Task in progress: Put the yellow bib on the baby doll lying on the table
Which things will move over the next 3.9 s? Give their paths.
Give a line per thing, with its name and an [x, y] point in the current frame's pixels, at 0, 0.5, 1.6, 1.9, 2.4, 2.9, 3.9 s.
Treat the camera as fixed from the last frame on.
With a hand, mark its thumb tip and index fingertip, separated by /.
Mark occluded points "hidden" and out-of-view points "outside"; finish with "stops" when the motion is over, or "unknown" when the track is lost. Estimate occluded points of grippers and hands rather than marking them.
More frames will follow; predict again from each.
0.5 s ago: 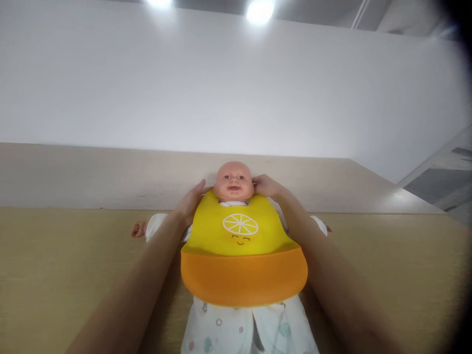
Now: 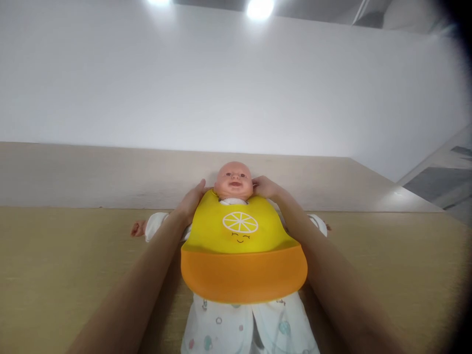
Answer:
yellow bib with orange pocket: [242, 246] [241, 244] [233, 233] [235, 234] [239, 237] stops
baby doll in white pajamas: [243, 267] [244, 267] [246, 297] stops
left hand: [209, 181]/[224, 191] [218, 195]/[220, 198] [202, 192]/[205, 196] [188, 233]/[196, 233] [167, 249]/[187, 242] unknown
right hand: [245, 195]/[244, 190] [248, 200]/[243, 195] [271, 196]/[267, 194] [293, 233]/[285, 234] [320, 254]/[304, 242] [336, 243]/[338, 255] [336, 243]/[330, 239]

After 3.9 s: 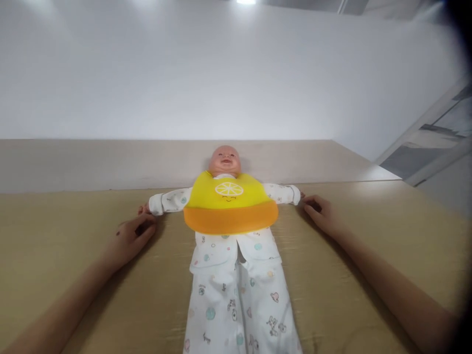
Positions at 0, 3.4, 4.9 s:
right hand: [307, 205]/[304, 203] [292, 211]/[289, 208] [290, 207]/[295, 211]

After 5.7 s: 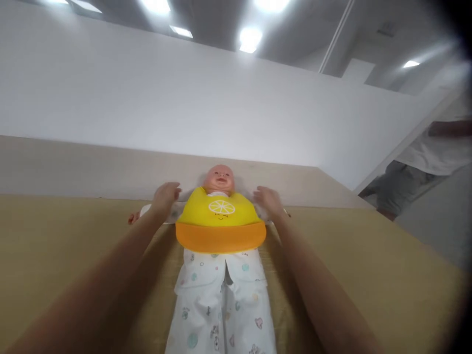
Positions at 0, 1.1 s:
yellow bib with orange pocket: [221, 220] [223, 231]
right hand: [260, 188]/[256, 190] [243, 183]/[235, 187]

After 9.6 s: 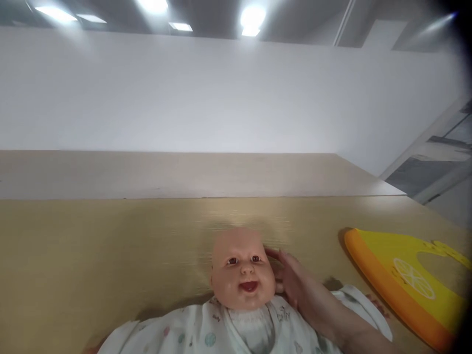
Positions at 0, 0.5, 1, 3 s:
baby doll in white pajamas: [242, 323] [251, 318] [259, 314] [236, 234]
right hand: [280, 250]/[259, 251] [280, 244]/[251, 248] [290, 195]/[261, 197] unknown

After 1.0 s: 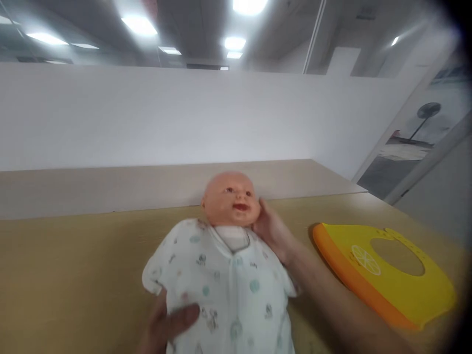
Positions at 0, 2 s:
baby doll in white pajamas: [229, 295] [218, 236]
left hand: [196, 292]/[195, 268] [205, 211]/[210, 206]

